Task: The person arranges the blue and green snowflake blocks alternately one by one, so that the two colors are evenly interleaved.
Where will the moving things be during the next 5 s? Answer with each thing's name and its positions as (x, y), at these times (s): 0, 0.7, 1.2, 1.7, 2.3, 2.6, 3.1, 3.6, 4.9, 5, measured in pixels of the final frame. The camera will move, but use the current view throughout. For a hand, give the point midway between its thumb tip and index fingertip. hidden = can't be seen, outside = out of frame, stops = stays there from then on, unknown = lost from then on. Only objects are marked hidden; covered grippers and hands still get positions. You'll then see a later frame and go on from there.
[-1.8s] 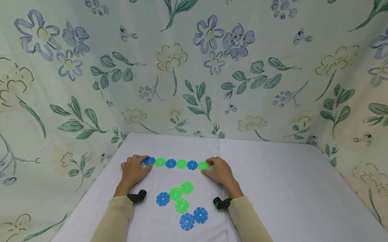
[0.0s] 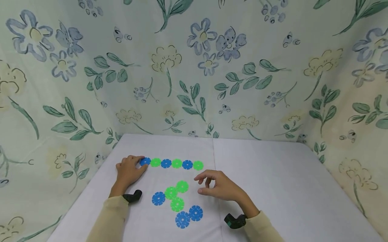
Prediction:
blue snowflake block: (196, 213) (196, 213) (196, 213) (196, 213) (196, 213) (196, 213) (196, 214) (197, 215) (201, 198) (203, 194)
right hand: (199, 187) (194, 203) (195, 210) (196, 216) (196, 216) (197, 216) (197, 217) (197, 218) (203, 201) (204, 197)

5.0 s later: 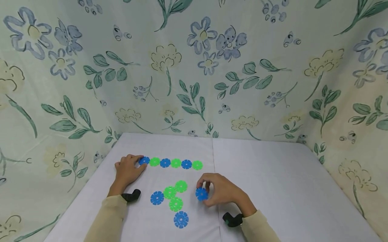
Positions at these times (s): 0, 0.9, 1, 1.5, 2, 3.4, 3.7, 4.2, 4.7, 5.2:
blue snowflake block: (202, 194) (211, 167) (212, 164) (218, 152) (215, 150) (209, 165) stops
right hand: (203, 197) (212, 168) (213, 165) (218, 152) (216, 149) (210, 165) stops

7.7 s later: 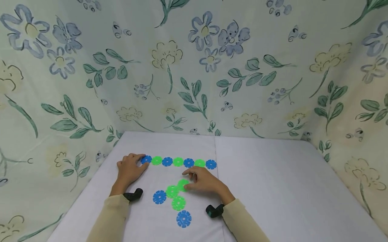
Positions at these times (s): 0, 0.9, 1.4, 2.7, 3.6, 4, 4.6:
green snowflake block: (184, 185) (184, 185) (184, 185) (184, 186) (189, 179) (194, 170) (207, 160)
right hand: (186, 183) (185, 187) (186, 187) (187, 188) (191, 181) (197, 172) (211, 162)

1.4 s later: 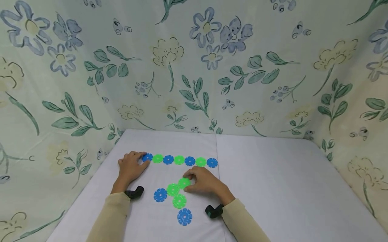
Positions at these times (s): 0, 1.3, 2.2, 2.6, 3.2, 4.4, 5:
green snowflake block: (185, 184) (185, 185) (190, 178) (195, 169) (208, 158) (226, 158) (225, 161)
right hand: (187, 185) (188, 187) (192, 180) (198, 171) (212, 161) (229, 158) (229, 162)

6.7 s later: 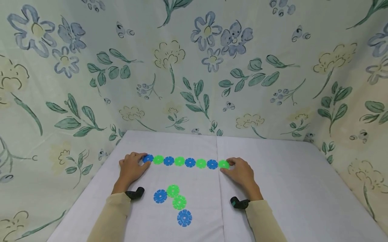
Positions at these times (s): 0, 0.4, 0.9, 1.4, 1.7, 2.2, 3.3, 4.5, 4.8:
right hand: (228, 166) (228, 162) (221, 162) (215, 165) (211, 171) (204, 179) (187, 206) (186, 217) (186, 217)

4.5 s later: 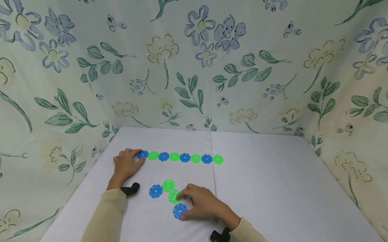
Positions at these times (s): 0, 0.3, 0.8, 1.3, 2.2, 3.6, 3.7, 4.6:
blue snowflake block: (180, 211) (180, 211) (180, 211) (180, 212) (180, 213) (181, 211) (182, 208) (198, 174)
right hand: (181, 210) (181, 211) (182, 213) (182, 214) (182, 216) (183, 212) (184, 210) (201, 176)

